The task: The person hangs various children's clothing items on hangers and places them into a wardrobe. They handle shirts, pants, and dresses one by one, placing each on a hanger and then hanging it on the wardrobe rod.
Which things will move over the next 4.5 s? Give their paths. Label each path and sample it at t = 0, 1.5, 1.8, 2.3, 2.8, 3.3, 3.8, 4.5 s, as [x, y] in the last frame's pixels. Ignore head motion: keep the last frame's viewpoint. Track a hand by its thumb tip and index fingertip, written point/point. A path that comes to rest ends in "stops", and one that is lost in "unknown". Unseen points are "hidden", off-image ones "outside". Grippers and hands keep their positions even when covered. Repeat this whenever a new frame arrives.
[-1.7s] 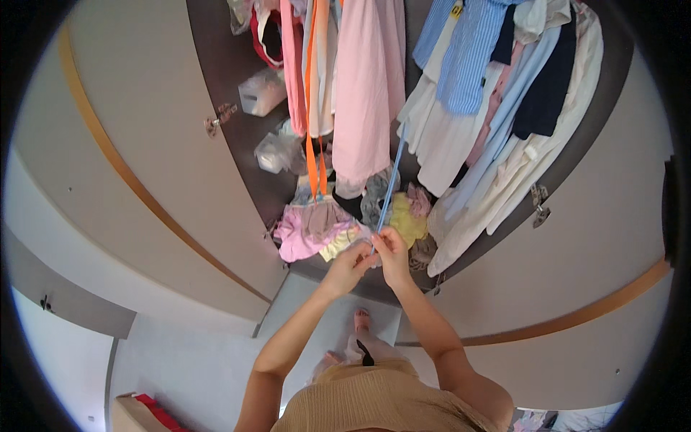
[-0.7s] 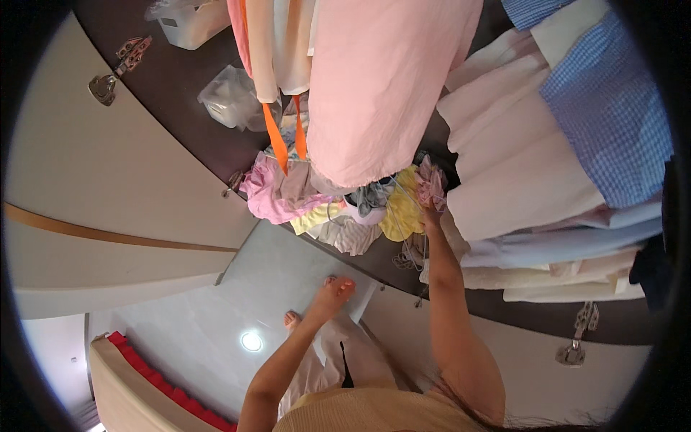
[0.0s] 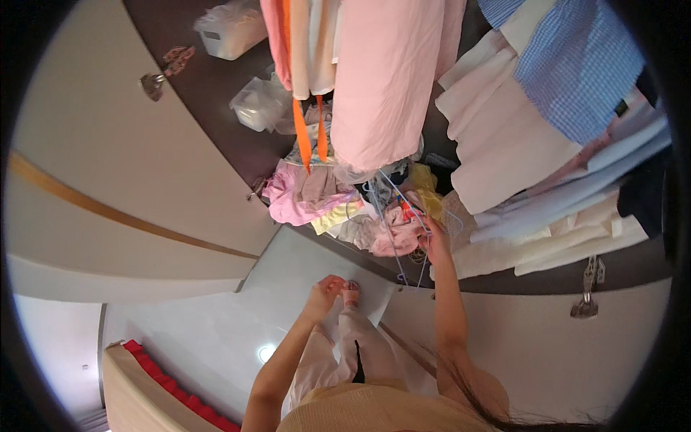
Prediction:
light blue hanger: [412, 225] [253, 315] [253, 319] [239, 311] [282, 271] [272, 273] [261, 264] [263, 297]
pink printed child's T-shirt: [399, 231] [229, 399] [235, 377] [266, 373] [255, 344] [231, 352] [239, 347] [254, 363]
left hand: [339, 284]/[343, 281] [165, 344]/[178, 336] [166, 299]/[170, 288] [269, 325]/[252, 314] [212, 298]/[211, 290] [201, 306]/[199, 301] [200, 296]/[196, 293] [220, 295]/[235, 298]
right hand: [429, 217]/[420, 216] [261, 360]/[263, 332] [264, 351]/[280, 341] [259, 330]/[243, 316] [303, 296]/[293, 280] [291, 287]/[303, 278] [280, 288]/[296, 289] [277, 318]/[293, 321]

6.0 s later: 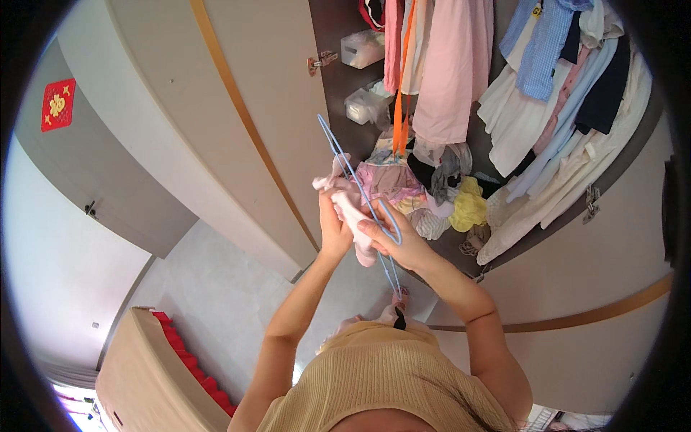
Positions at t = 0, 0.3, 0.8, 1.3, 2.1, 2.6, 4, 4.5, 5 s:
light blue hanger: [367, 201] [396, 202] [379, 192] [398, 186] [394, 191] [469, 220] [477, 221] [408, 263] [310, 241]
pink printed child's T-shirt: [350, 211] [320, 206] [363, 238] [380, 255] [393, 246] [460, 261] [466, 271] [384, 296] [354, 293]
yellow child's garment: [469, 204] [469, 204] [469, 204] [469, 204] [469, 204] [469, 204] [441, 223] [335, 249] [311, 309]
left hand: [356, 208]/[343, 189] [329, 189]/[325, 171] [392, 215]/[386, 203] [376, 234]/[374, 222] [392, 223]/[388, 233] [425, 235]/[423, 238] [431, 199]/[437, 198] [298, 212]/[296, 224] [270, 277]/[277, 271]
right hand: [366, 223]/[363, 216] [407, 183]/[396, 173] [385, 165]/[379, 164] [401, 167]/[390, 159] [402, 181]/[389, 181] [469, 219]/[464, 222] [480, 235]/[476, 233] [389, 238]/[382, 240] [320, 259]/[313, 251]

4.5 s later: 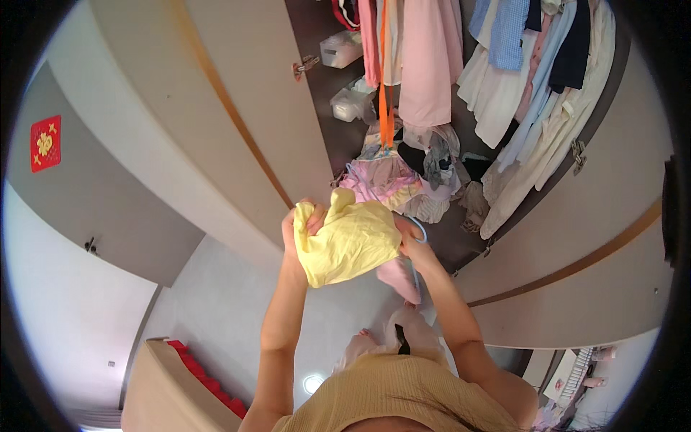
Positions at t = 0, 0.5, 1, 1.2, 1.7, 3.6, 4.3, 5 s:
light blue hanger: [417, 243] [322, 234] [352, 211] [356, 205] [322, 226] [335, 221] [317, 240] [300, 264]
pink printed child's T-shirt: [399, 279] [372, 277] [406, 274] [408, 268] [371, 274] [353, 276] [356, 297] [342, 324]
yellow child's garment: [345, 240] [332, 304] [354, 281] [344, 291] [312, 307] [284, 308] [254, 282] [273, 276]
left hand: [306, 208]/[306, 220] [287, 277]/[293, 271] [313, 256]/[317, 247] [310, 255]/[311, 250] [302, 292]/[304, 276] [275, 295]/[271, 289] [241, 280]/[247, 270] [274, 260]/[279, 240]
right hand: [395, 222]/[388, 225] [334, 249]/[326, 244] [363, 225]/[356, 225] [362, 221]/[362, 220] [329, 251]/[335, 243] [343, 225]/[331, 216] [326, 243]/[316, 231] [311, 273]/[296, 262]

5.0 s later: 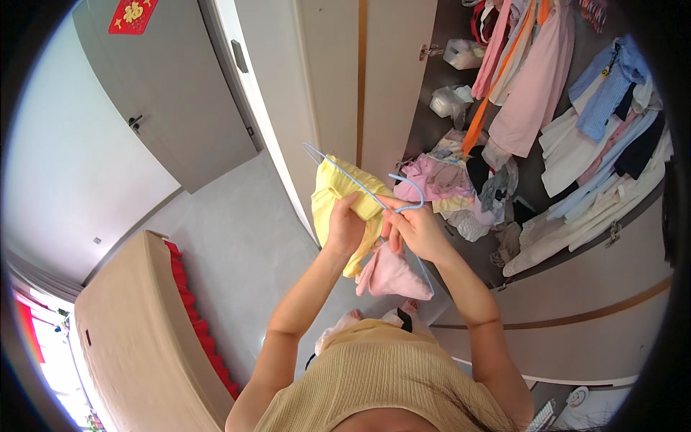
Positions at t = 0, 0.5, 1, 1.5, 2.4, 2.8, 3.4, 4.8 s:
light blue hanger: [380, 203] [407, 194] [422, 185] [427, 185] [444, 190] [481, 198] [534, 219] [492, 217]
pink printed child's T-shirt: [391, 274] [428, 270] [435, 260] [439, 257] [460, 265] [489, 257] [522, 260] [482, 267]
yellow child's garment: [343, 205] [366, 240] [383, 221] [374, 224] [395, 230] [435, 226] [513, 225] [466, 219]
gray child's pants: [494, 192] [494, 192] [494, 192] [494, 192] [494, 192] [494, 192] [494, 192] [452, 181]
left hand: [351, 192]/[361, 178] [349, 198]/[332, 173] [364, 201]/[357, 191] [365, 166]/[360, 169] [432, 236]/[438, 232] [452, 227]/[464, 221] [496, 210]/[497, 207] [455, 159]/[462, 160]
right hand: [388, 214]/[376, 200] [420, 197]/[412, 196] [437, 185]/[431, 190] [442, 191]/[435, 193] [457, 192]/[452, 196] [493, 203]/[488, 205] [539, 225]/[535, 227] [477, 219]/[480, 211]

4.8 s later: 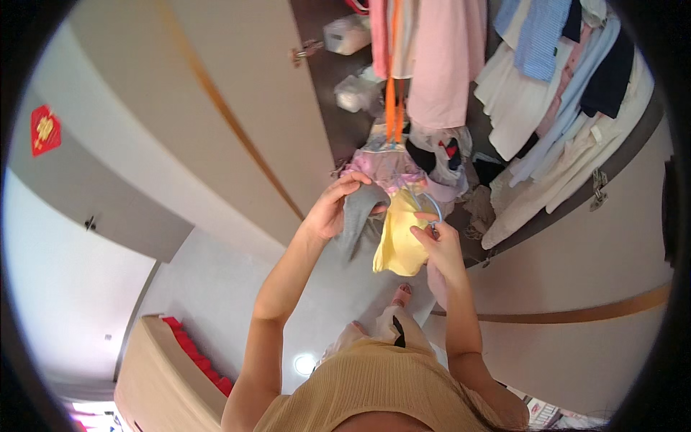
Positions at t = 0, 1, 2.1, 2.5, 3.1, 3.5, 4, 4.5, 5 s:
light blue hanger: [434, 221] [263, 258] [336, 218] [310, 229] [289, 250] [291, 257] [272, 277] [289, 276] [278, 312]
pink printed child's T-shirt: [436, 283] [325, 327] [352, 310] [359, 310] [349, 317] [352, 307] [331, 335] [336, 345] [329, 354]
yellow child's garment: [402, 235] [281, 314] [323, 246] [284, 252] [276, 303] [310, 302] [289, 323] [276, 322] [269, 347]
gray child's pants: [357, 216] [258, 303] [285, 299] [306, 296] [293, 305] [270, 296] [266, 296] [255, 314] [230, 308]
left hand: [355, 184]/[366, 180] [258, 304]/[246, 265] [270, 301]/[267, 287] [304, 310]/[315, 293] [296, 287]/[298, 277] [267, 291]/[257, 276] [272, 286]/[258, 276] [255, 302]/[264, 289] [246, 301]/[255, 300]
right hand: [415, 231]/[418, 219] [266, 254]/[276, 262] [326, 220]/[330, 219] [306, 245]/[307, 243] [297, 269]/[295, 255] [301, 275]/[298, 266] [285, 291]/[284, 286] [305, 283]/[293, 273] [298, 317]/[289, 311]

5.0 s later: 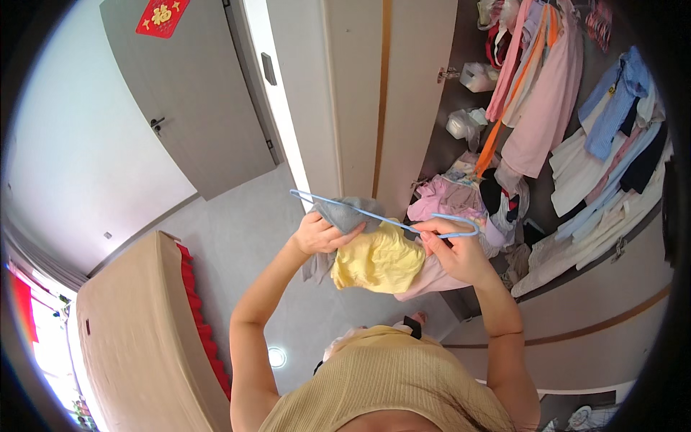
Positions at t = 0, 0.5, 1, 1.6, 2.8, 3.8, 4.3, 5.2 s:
light blue hanger: [408, 228] [405, 223] [425, 194] [442, 192] [442, 205] [479, 210] [544, 228] [614, 63]
pink printed child's T-shirt: [434, 279] [431, 278] [449, 280] [460, 264] [468, 271] [492, 296] [489, 309] [586, 128]
yellow child's garment: [378, 260] [380, 248] [398, 250] [410, 238] [424, 250] [450, 262] [503, 244] [570, 107]
gray child's pants: [341, 221] [353, 161] [351, 230] [366, 207] [372, 225] [396, 240] [523, 199] hidden
left hand: [346, 229]/[360, 228] [372, 196]/[368, 167] [357, 196]/[359, 188] [365, 219]/[369, 213] [360, 194]/[360, 196] [430, 217]/[432, 208] [519, 264]/[524, 264] [564, 149]/[568, 128]
right hand: [426, 235]/[417, 230] [419, 236]/[412, 225] [438, 198]/[430, 196] [456, 192]/[447, 192] [456, 207]/[449, 209] [486, 213]/[480, 223] [551, 216]/[545, 208] [615, 44]/[614, 46]

